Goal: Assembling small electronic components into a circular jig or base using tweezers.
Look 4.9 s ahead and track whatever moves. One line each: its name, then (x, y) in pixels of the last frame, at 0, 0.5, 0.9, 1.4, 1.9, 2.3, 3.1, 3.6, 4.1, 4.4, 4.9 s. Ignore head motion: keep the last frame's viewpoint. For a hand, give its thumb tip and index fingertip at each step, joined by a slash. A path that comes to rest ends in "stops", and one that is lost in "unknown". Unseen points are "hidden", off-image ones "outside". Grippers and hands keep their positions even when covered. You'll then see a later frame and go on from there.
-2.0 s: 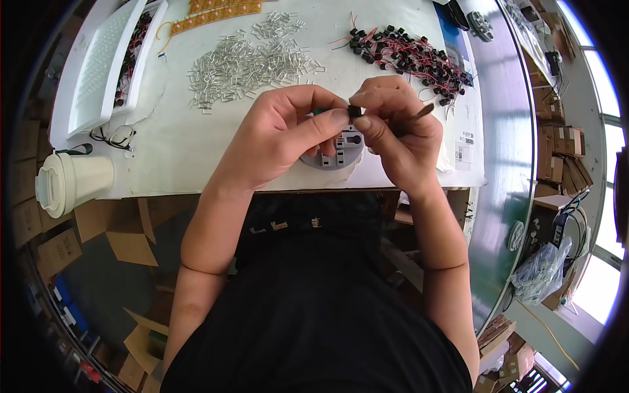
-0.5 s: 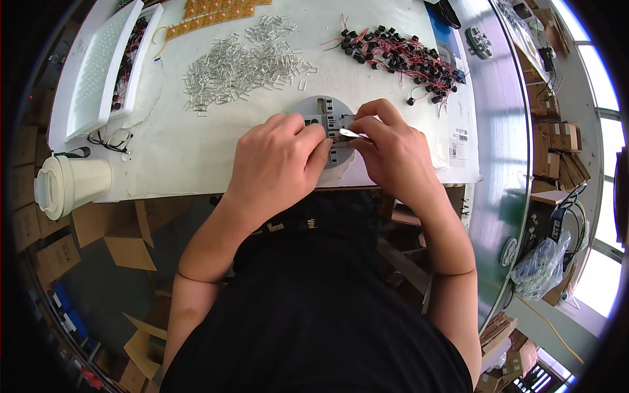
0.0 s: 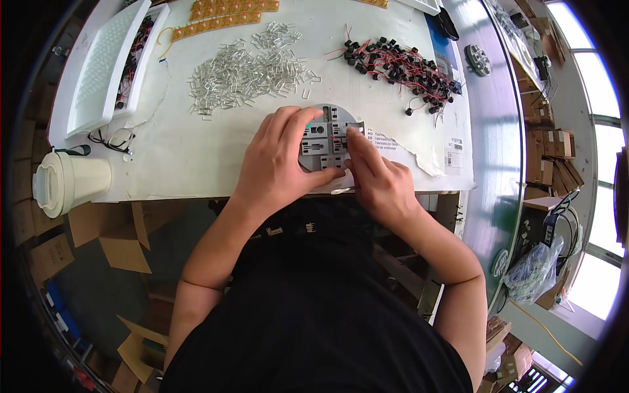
metal screwdriver: (356, 187) (371, 111) (329, 72) (356, 82) (355, 87) (362, 87) (343, 94) (352, 87) (349, 91) (394, 88) (393, 112)
round gray plastic base: (328, 139) (324, 141) (328, 144) (328, 144) (328, 144) (328, 144) (328, 144) (328, 144) (328, 144) (344, 148) (347, 146)
small green block: (308, 129) (306, 127) (266, 127) (309, 130) (310, 133) (307, 124) (309, 108) (309, 105) hidden hidden hidden
left hand: (331, 168)/(318, 112) (332, 171)/(314, 115) (286, 135)/(276, 110) (313, 141)/(311, 118) (313, 142)/(313, 120) (313, 135)/(312, 113) (310, 116)/(313, 99) (310, 115)/(313, 97) (325, 130)/(315, 117) (335, 175)/(339, 117) (325, 177)/(316, 128)
right hand: (356, 167)/(349, 146) (351, 112)/(352, 100) (323, 83)/(327, 77) (341, 111)/(348, 99) (334, 112)/(348, 112) (343, 104)/(347, 110) (327, 117)/(331, 117) (333, 108)/(333, 112) (336, 97)/(341, 110) (401, 64)/(375, 65) (397, 109)/(386, 106)

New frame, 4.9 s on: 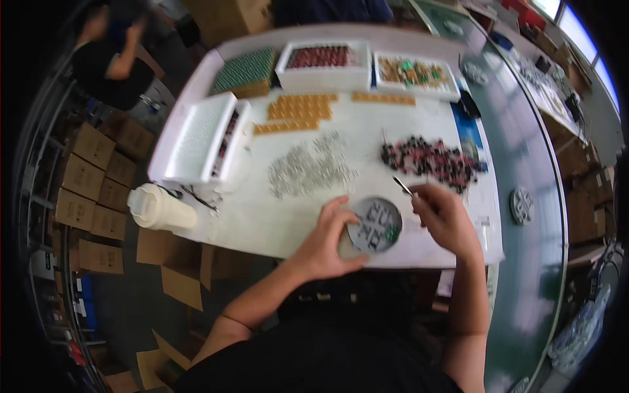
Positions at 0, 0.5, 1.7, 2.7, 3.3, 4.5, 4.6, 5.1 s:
metal screwdriver: (413, 196) (387, 221) (375, 224) (372, 224) hidden (390, 192) (358, 180) (388, 164)
round gray plastic base: (374, 225) (373, 217) (367, 216) (365, 216) (431, 211) (512, 215) stops
round gray plastic base: (474, 72) (474, 72) (474, 72) (474, 72) (474, 72) (366, 231) (362, 231) (360, 223)
small green block: hidden hidden hidden hidden (347, 220) (350, 205) (349, 207) (347, 217)
left hand: (364, 251)/(354, 211) (369, 253)/(358, 196) (371, 254)/(358, 196) (369, 255)/(356, 195) (342, 215)/(347, 204) (353, 261)/(357, 209) (354, 261)/(355, 209) (359, 256)/(356, 205)
right hand: (414, 193)/(409, 191) (390, 225)/(402, 230) (393, 232)/(392, 230) (398, 232)/(392, 228) (396, 220)/(413, 203) (384, 206)/(380, 196) (363, 191)/(358, 181) (378, 187)/(381, 181)

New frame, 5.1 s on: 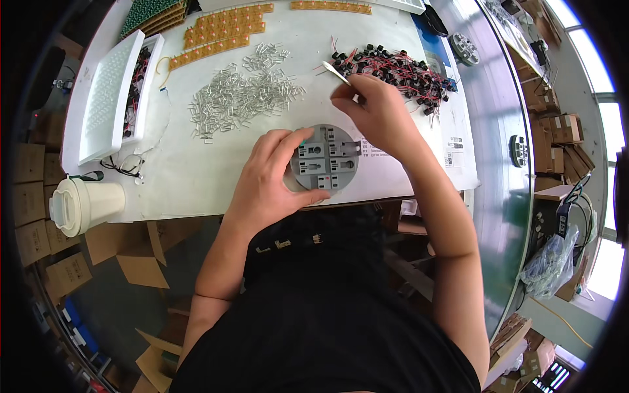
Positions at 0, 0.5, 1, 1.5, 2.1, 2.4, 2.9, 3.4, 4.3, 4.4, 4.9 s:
metal screwdriver: (346, 82) (347, 105) (350, 113) (347, 111) (359, 113) (416, 108) (401, 151) (380, 161) (350, 176) (347, 180) (425, 151)
small green block: (302, 150) (303, 150) (304, 149) (293, 139) (331, 134) stops
black buzzer with red wires: hidden hidden hidden (403, 116) (418, 124) (425, 128) (356, 158) (358, 166) (350, 164) stops
left hand: (323, 196)/(311, 135) (327, 190)/(314, 132) (325, 191)/(315, 133) (309, 163)/(298, 121) (333, 143)/(327, 128) (342, 147)/(342, 111) (348, 159)/(350, 144) (329, 166)/(322, 164) (329, 163)/(333, 124) (329, 167)/(334, 123) (330, 191)/(335, 124)
right hand: (335, 110)/(338, 103) (338, 123)/(348, 123) (335, 131)/(348, 135) (334, 123)/(343, 128) (347, 117)/(355, 121) (403, 115)/(405, 107) (356, 160)/(356, 142) (360, 172)/(364, 155) (367, 176)/(358, 167) (363, 173)/(360, 167) (401, 130)/(386, 155)

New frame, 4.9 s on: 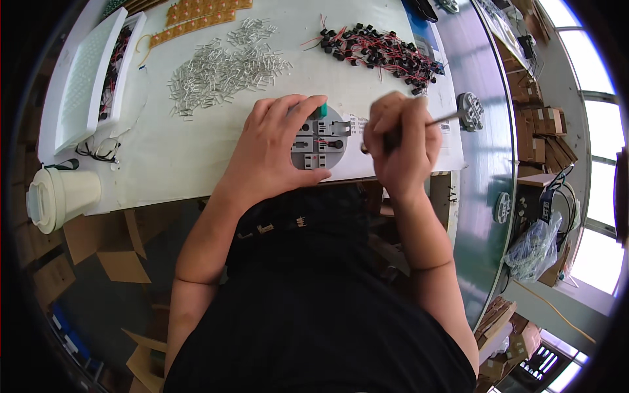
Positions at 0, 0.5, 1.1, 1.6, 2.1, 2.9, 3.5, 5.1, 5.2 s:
metal screwdriver: (418, 127) (472, 151) (324, 142) (333, 139) (319, 144) (306, 141) (308, 141) (371, 130) (367, 122)
round gray plastic base: (316, 140) (328, 128) (316, 144) (317, 137) (317, 135) (316, 135) (316, 134) (313, 150) (310, 147)
small green block: (322, 110) hidden hidden hidden hidden hidden hidden (304, 110) (304, 110)
left hand: (315, 170)/(321, 99) (338, 164)/(337, 83) (314, 175)/(299, 100) (318, 183)/(293, 102) (321, 179)/(294, 101) (328, 179)/(290, 103) (328, 180)/(292, 103) (308, 121)/(306, 100) (307, 121)/(304, 100)
right hand: (393, 104)/(376, 130) (527, 147)/(465, 157) (329, 142)/(352, 150) (340, 143)/(362, 151) (326, 148)/(350, 154) (329, 153)/(328, 145) (328, 151)/(342, 148) (346, 127)/(339, 118) (346, 126)/(340, 119)

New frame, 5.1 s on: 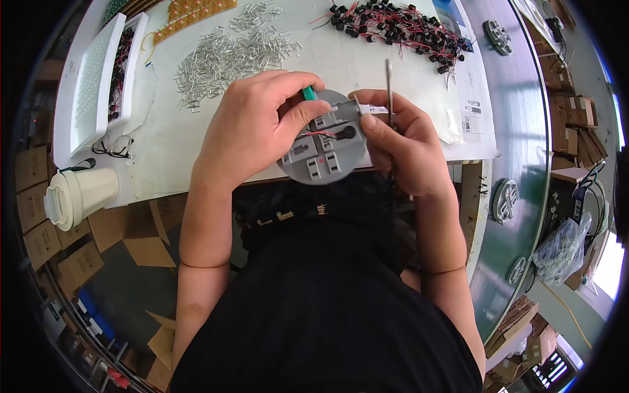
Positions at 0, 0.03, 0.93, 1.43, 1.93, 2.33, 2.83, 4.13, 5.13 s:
metal screwdriver: (390, 113) (385, 104) (355, 86) hidden hidden hidden hidden (387, 49) (279, 19)
round gray plastic base: (322, 138) (320, 134) (315, 126) (551, 159) (546, 229) stops
round gray plastic base: (504, 200) (504, 200) (504, 200) (504, 200) (530, 212) (442, 11) outside stops
round gray plastic base: (496, 37) (496, 37) (496, 37) (496, 37) (496, 37) (496, 37) (487, 54) (348, 92) (309, 117)
small green block: (309, 94) (309, 94) (310, 93) (267, 86) (266, 92) (266, 98) (266, 105) (242, 96) hidden
left hand: (318, 105)/(315, 82) (318, 105)/(314, 83) (307, 99)/(306, 82) (255, 89)/(261, 72) (265, 105)/(279, 94) (270, 103)/(277, 92) (283, 102)/(286, 88) (291, 116)/(268, 74) (316, 154)/(304, 77)
right hand: (361, 111)/(355, 100) (361, 110)/(357, 102) (342, 98)/(353, 102) (541, 156)/(542, 160) (503, 207)/(526, 197) (444, 11)/(472, 12) (493, 77)/(502, 73) (389, 65)/(397, 60) (289, 35)/(294, 29)

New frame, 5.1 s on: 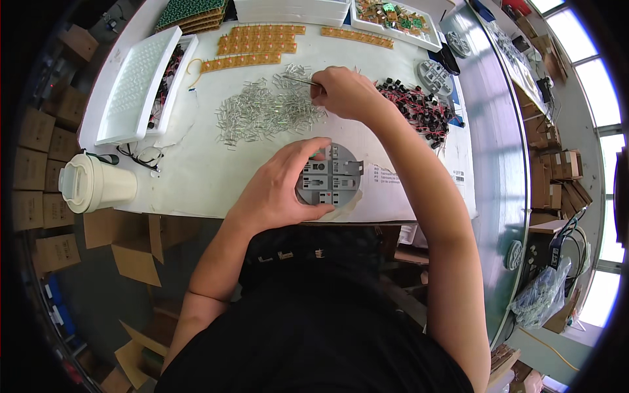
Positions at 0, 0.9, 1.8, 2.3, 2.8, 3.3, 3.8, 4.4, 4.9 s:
metal screwdriver: (309, 83) (347, 134) (366, 133) (342, 183) (384, 157) (442, 144) (452, 152) (400, 177) (380, 173)
round gray plastic base: (328, 176) (323, 177) (341, 177) stops
small green block: hidden hidden (316, 147) (322, 151) (347, 154) stops
black buzzer with red wires: hidden hidden (432, 144) (432, 144) (432, 144) (432, 144) (439, 141) (363, 175) (363, 181)
left hand: (327, 206)/(329, 143) (326, 206)/(318, 146) (313, 154)/(309, 136) (316, 165)/(313, 144) (329, 164)/(337, 138) (329, 172)/(335, 139) (346, 169)/(346, 138) (352, 179)/(355, 173) (343, 182)/(335, 176)
right hand: (315, 99)/(319, 95) (343, 147)/(354, 148) (351, 143)/(354, 148) (344, 169)/(335, 157) (369, 152)/(368, 145) (430, 155)/(438, 155) (433, 152)/(434, 157) (369, 181)/(372, 159) (368, 186)/(371, 173)

